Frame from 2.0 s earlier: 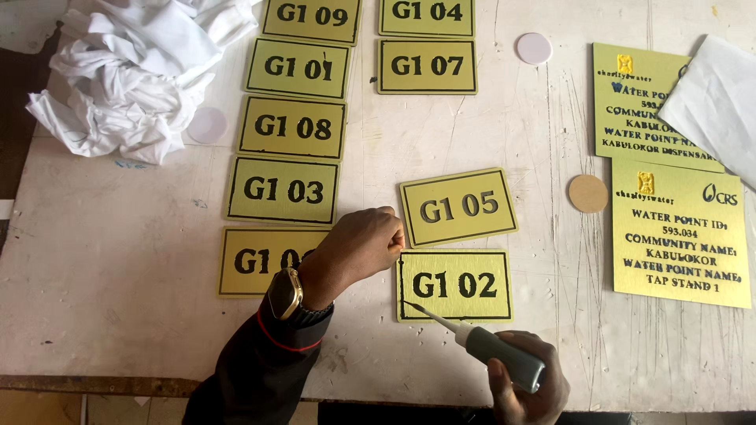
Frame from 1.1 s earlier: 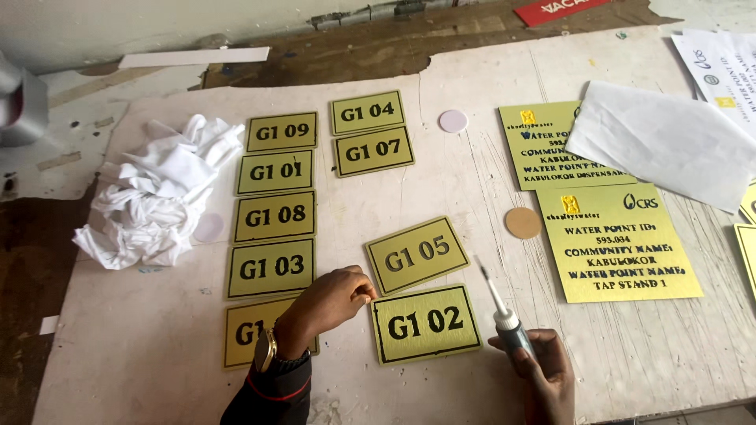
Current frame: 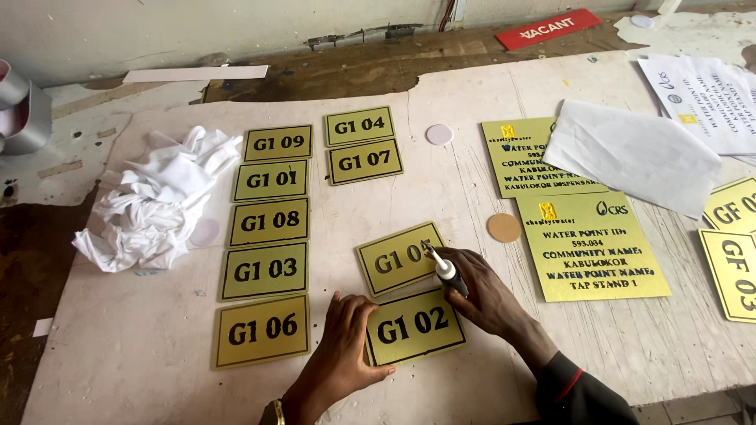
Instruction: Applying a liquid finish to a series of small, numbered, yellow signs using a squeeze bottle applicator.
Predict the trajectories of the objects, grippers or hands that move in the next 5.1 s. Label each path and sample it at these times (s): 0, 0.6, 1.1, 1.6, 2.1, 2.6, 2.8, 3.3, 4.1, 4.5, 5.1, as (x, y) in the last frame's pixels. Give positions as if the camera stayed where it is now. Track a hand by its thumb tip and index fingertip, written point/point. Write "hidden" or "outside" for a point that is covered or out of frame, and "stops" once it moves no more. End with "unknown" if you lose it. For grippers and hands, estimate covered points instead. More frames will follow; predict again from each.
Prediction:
yellow sign G1 02: (413, 327) (404, 342) (400, 355) (388, 328) (387, 232) (381, 227) (378, 215) (369, 201) (365, 199) stops
yellow sign G1 05: (404, 257) (411, 261) (432, 270) (438, 281) (435, 304) (435, 304) (427, 304) (404, 299) stops
dark squeeze bottle with white nozzle: (450, 275) (470, 280) (494, 303) (505, 318) (507, 342) (506, 342) (497, 339) (467, 340) stops
left hand: (396, 371)/(380, 310) (384, 386)/(365, 310) (373, 401)/(362, 317) (361, 376)/(337, 300) (372, 270)/(339, 220) (365, 265)/(341, 220) (362, 251)/(339, 211) (349, 235)/(332, 195) (395, 217)/(397, 175) (399, 182)/(405, 166) (390, 326)/(372, 261)
right hand: (449, 288)/(432, 252) (470, 296)/(447, 267) (484, 314)/(471, 281) (499, 329)/(480, 293) (497, 354)/(479, 313) (497, 355)/(478, 315) (495, 354)/(475, 310) (467, 355)/(444, 310) (468, 356)/(439, 314) (462, 348)/(445, 311) (465, 353)/(447, 308)

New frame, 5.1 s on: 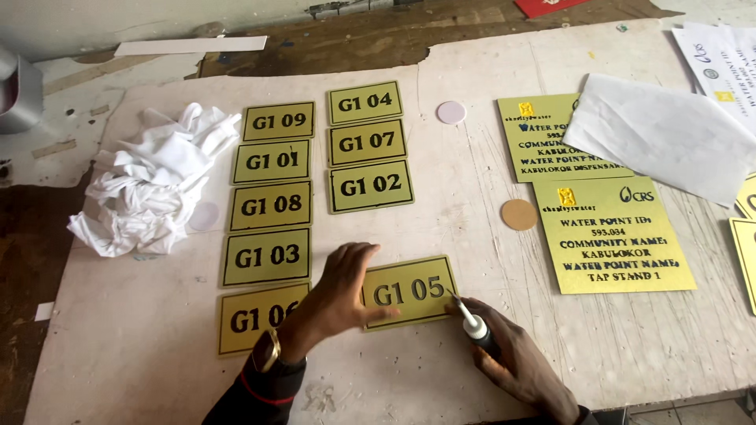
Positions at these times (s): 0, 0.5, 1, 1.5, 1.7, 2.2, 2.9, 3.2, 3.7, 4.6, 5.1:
dark squeeze bottle with white nozzle: (480, 332) (482, 355) (484, 331) (472, 338) (475, 337) (468, 345) (457, 349) (453, 346) (451, 348) stops
left hand: (397, 317)/(378, 248) (398, 343)/(381, 257) (394, 342)/(379, 258) (391, 349)/(381, 258) stops
right hand: (476, 347)/(458, 300) (483, 370)/(481, 332) (488, 342)/(484, 323) (463, 346)/(477, 327) (466, 344)/(480, 328) (460, 353)/(477, 334) (447, 357)/(465, 337) (444, 355)/(461, 336) (441, 362)/(459, 338) stops

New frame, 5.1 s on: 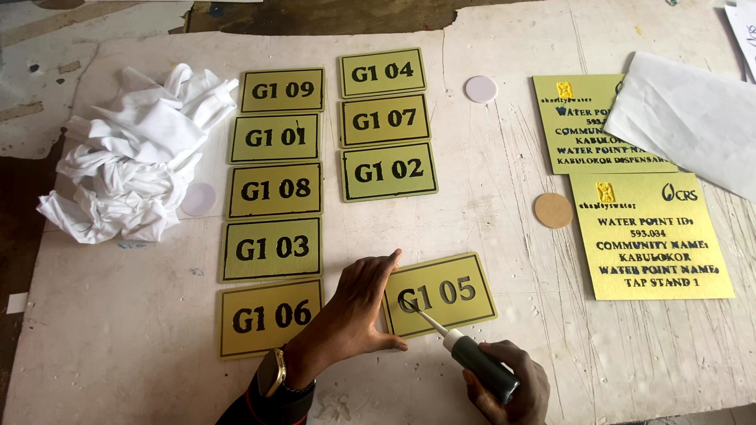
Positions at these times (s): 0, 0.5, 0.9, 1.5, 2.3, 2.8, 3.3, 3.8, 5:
dark squeeze bottle with white nozzle: (476, 360) (477, 363) (478, 365) (478, 366) (484, 366) (489, 363) (492, 368) (495, 367) (499, 362)
right hand: (465, 373)/(485, 348) (466, 374)/(485, 350) (467, 375)/(485, 350) (469, 376)/(485, 353) (474, 376)/(493, 351) (479, 371)/(497, 349) (481, 374)/(499, 353) (485, 373)/(502, 353) (489, 366)/(508, 350)

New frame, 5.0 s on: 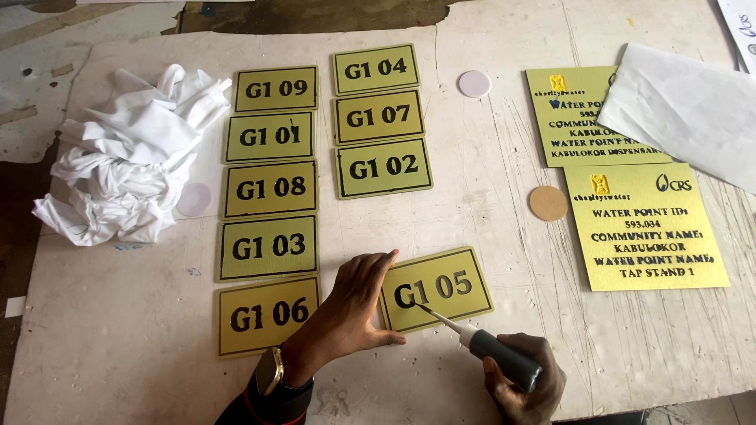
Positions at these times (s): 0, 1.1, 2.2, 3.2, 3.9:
dark squeeze bottle with white nozzle: (496, 354) (492, 350) (493, 355) (501, 331) (501, 323)
right hand: (487, 359)/(505, 342) (484, 355)/(501, 339) (485, 358)/(503, 342) (496, 332)/(506, 322) (495, 328)/(505, 316)

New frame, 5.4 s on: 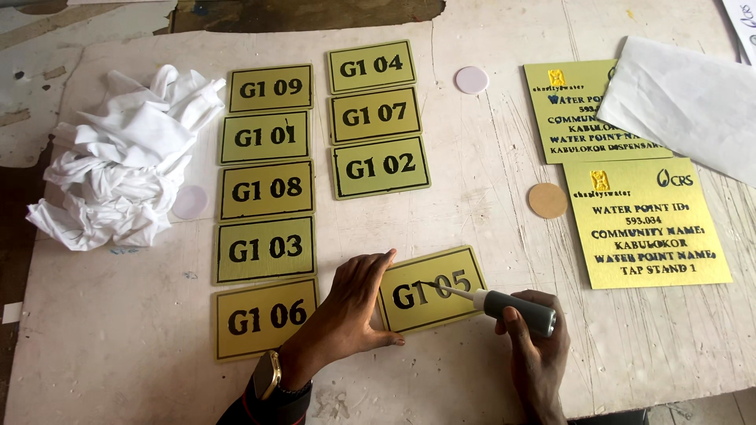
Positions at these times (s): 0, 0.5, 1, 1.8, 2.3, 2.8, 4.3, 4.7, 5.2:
dark squeeze bottle with white nozzle: (510, 309) (512, 313) (514, 318) (519, 325) (521, 329) (518, 327) (510, 324) (519, 310) (491, 216)
right hand: (509, 305)/(512, 302) (510, 310)/(516, 306) (510, 315)/(516, 309) (516, 319)/(522, 315) (516, 325)/(526, 319) (515, 322)/(522, 317) (503, 323)/(516, 315) (510, 310)/(519, 297) (491, 206)/(487, 211)

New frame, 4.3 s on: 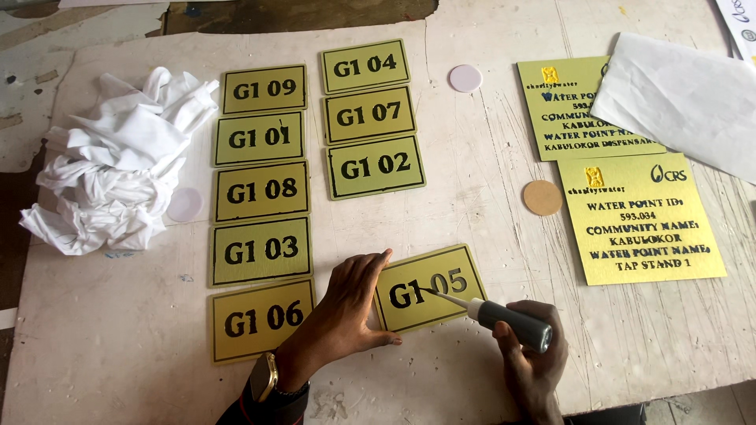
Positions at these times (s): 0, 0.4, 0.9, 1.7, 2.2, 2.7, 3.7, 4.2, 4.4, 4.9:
dark squeeze bottle with white nozzle: (506, 322) (513, 308) (485, 215) (460, 209) (460, 220) (454, 248) (494, 215) (491, 216) stops
left hand: (405, 348)/(390, 253) (403, 349)/(390, 255) (402, 345)/(390, 254) (401, 347)/(390, 253) (400, 346)/(389, 253) (401, 347)/(391, 253) (390, 339)/(382, 243) stops
right hand: (499, 321)/(512, 313) (505, 308)/(514, 295) (485, 205)/(481, 210) (451, 205)/(452, 210) (445, 218)/(454, 220) (431, 260)/(441, 246) (481, 212)/(483, 215) (479, 212)/(480, 220) stops

